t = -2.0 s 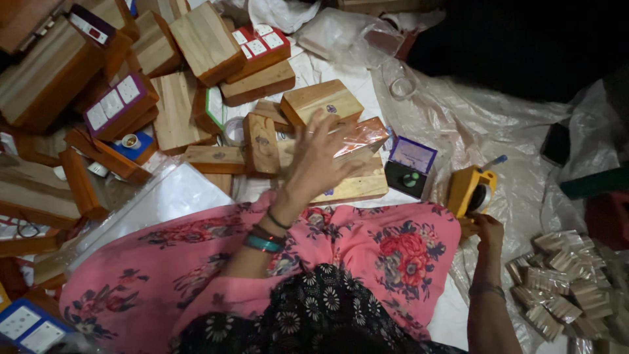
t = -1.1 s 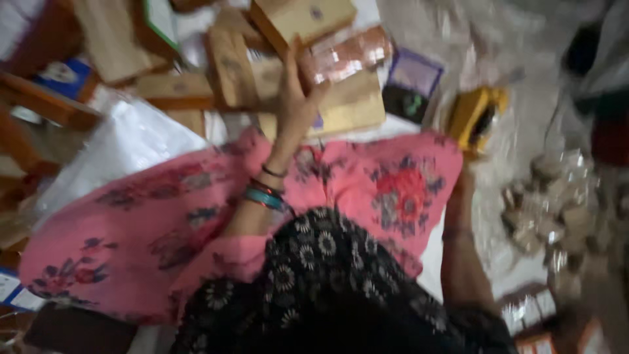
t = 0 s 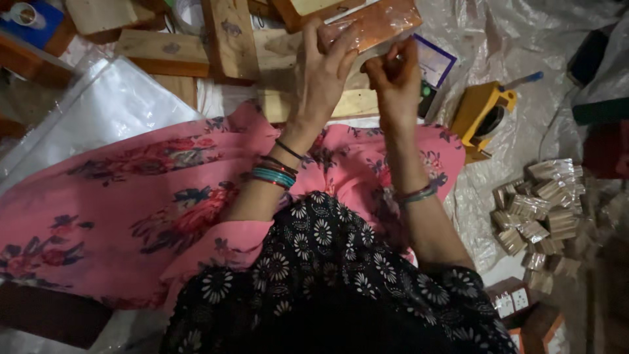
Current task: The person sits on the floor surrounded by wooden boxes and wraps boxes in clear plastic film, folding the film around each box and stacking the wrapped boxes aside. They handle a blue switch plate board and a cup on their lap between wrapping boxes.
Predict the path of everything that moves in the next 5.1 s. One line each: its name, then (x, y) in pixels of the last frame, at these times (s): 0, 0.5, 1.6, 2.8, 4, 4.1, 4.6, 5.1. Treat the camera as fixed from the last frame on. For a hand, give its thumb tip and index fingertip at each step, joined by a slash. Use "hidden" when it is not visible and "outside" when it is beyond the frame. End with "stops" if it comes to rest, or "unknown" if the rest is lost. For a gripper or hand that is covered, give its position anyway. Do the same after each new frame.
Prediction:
plastic-wrapped wooden switch box with blue plate: (369, 28) (362, 37) (347, 64) (349, 65) (328, 68) (332, 63) (331, 62) (337, 61)
left hand: (353, 54)/(353, 27) (340, 72)/(304, 27) (315, 72)/(303, 37) (379, 301)/(392, 285) (349, 57)/(353, 35) (355, 56)/(359, 29) (359, 52)/(360, 18) (367, 69)/(382, 21)
right hand: (367, 59)/(388, 53) (338, 132)/(346, 128) (338, 132)/(341, 132) (559, 117)/(530, 88) (473, 168)/(472, 170) (468, 163)/(469, 167) (479, 128)/(478, 130) (383, 49)/(388, 50)

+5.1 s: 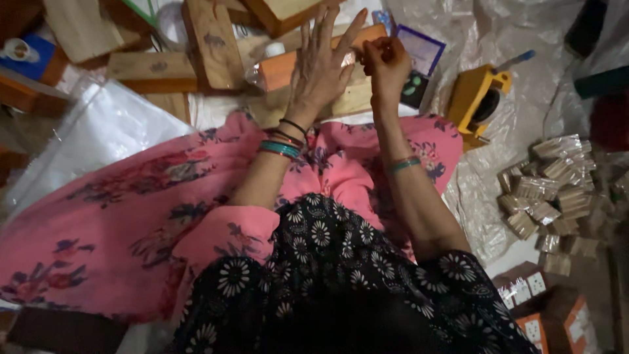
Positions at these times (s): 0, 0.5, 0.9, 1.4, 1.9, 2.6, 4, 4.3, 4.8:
plastic-wrapped wooden switch box with blue plate: (320, 61) (320, 64) (321, 61) (343, 54) (356, 76) (337, 62) (345, 58) (335, 61) (300, 96)
left hand: (352, 65)/(361, 16) (349, 64)/(353, 36) (340, 70)/(346, 35) (334, 78)/(319, 27) (355, 93)/(337, 53) (341, 80)/(313, 34) (344, 79)/(341, 48) (324, 86)/(315, 38) (300, 46)/(287, 44)
right hand: (368, 43)/(373, 44) (357, 61)/(372, 59) (371, 83)/(374, 77) (490, 126)/(495, 121) (494, 133)/(491, 136) (464, 147)/(460, 151) (346, 70)/(361, 75) (332, 95)/(342, 94) (320, 119)/(341, 79)

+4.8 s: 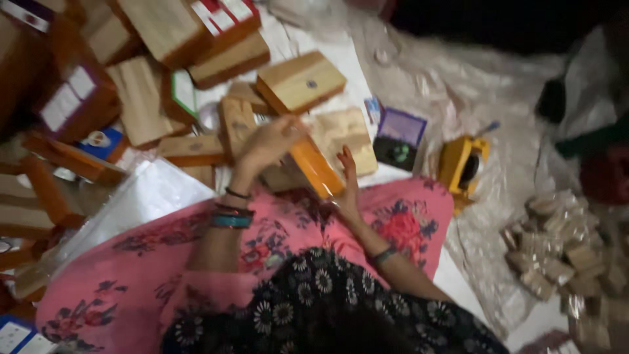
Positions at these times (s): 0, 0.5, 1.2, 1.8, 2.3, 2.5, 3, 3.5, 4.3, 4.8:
plastic-wrapped wooden switch box with blue plate: (307, 167) (332, 143) (316, 150) (320, 148) (319, 154) (325, 146) (337, 130) (337, 121) (345, 137) (341, 144)
left hand: (305, 130)/(296, 128) (295, 112)/(294, 117) (272, 113)/(272, 124) (283, 126)/(282, 119) (300, 135)/(288, 121) (311, 176)/(293, 124) (330, 161)/(304, 123) (334, 153)/(302, 117) (321, 151)/(312, 134) (318, 146)/(293, 122)
right hand: (326, 186)/(342, 153) (346, 173)/(347, 151) (285, 123)/(271, 103) (285, 118)/(282, 112) (290, 110)/(292, 109) (398, 103)/(399, 99) (497, 175)/(496, 171) (494, 185)/(493, 184) (476, 141)/(476, 146) (322, 132)/(317, 130)

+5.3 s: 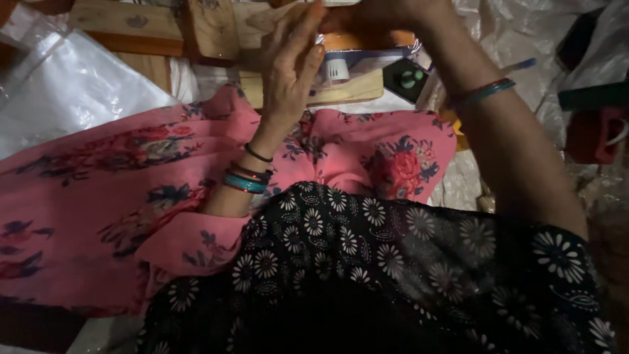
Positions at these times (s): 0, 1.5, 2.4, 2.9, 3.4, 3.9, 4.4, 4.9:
plastic-wrapped wooden switch box with blue plate: (366, 41) (357, 40) (368, 35) (375, 40) (368, 45) (378, 40) (373, 49) (373, 60)
left hand: (320, 48)/(310, 7) (324, 63)/(282, 6) (341, 65)/(313, 17) (358, 67)/(330, 23) (354, 76)/(323, 34) (353, 73)/(364, 55) (359, 92)/(356, 50) outside/(404, 349)

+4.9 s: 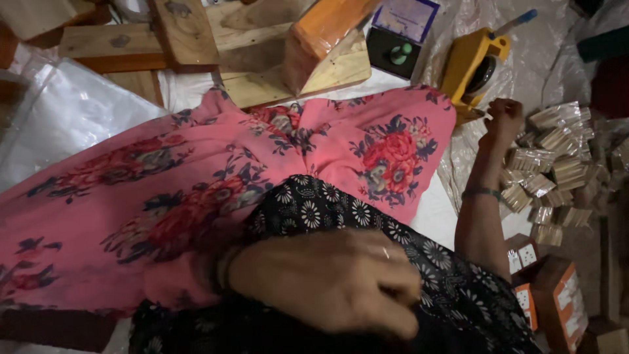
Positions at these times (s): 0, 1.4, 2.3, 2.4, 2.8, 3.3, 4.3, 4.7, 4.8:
plastic-wrapped wooden switch box with blue plate: (329, 34) (354, 34) (367, 23) (367, 14) (354, 27) (309, 24) (301, 19) (304, 21) (306, 21)
left hand: (382, 337)/(394, 329) (340, 44)/(322, 1) (349, 35)/(355, 8) (347, 31)/outside (336, 33)/outside outside (284, 34)/(264, 5) (260, 38)/(270, 23) (263, 34)/(261, 10)
right hand: (497, 99)/(501, 97) (486, 93)/(475, 95) (365, 45)/(390, 25) (360, 40)/(380, 36) (373, 75)/(403, 56) (318, 68)/(360, 23) (493, 82)/(497, 78) (480, 96)/(477, 94) (481, 83)/(478, 91)

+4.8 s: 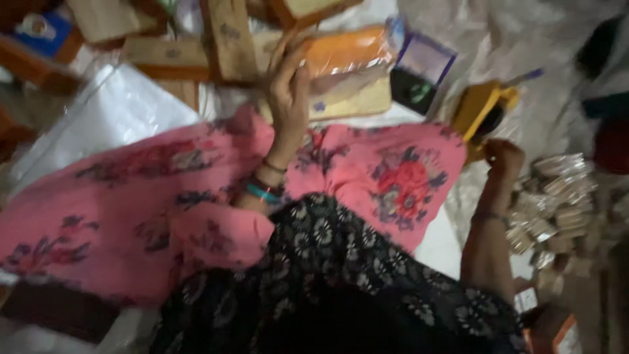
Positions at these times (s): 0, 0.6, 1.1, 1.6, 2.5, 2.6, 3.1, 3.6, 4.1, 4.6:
plastic-wrapped wooden switch box with blue plate: (344, 59) (332, 65) (349, 58) (340, 51) (344, 54) (344, 53) (346, 75) (366, 98) (359, 105) (354, 104)
left hand: (302, 65)/(303, 44) (294, 63)/(272, 29) (318, 65)/(290, 29) (326, 66)/(294, 26) (334, 79)/(301, 42) (342, 74)/(314, 32) (311, 111)/(299, 72) (351, 138)/(348, 102) (323, 91)/(318, 82) (324, 86)/(319, 88)
right hand: (491, 129)/(488, 135) (464, 152)/(458, 152) (459, 63)/(456, 60) (320, 51)/(335, 24) (373, 138)/(375, 139) (376, 132)/(375, 135) (401, 118)/(389, 114) (386, 113)/(372, 115) (376, 113)/(370, 102) (379, 113)/(375, 99)

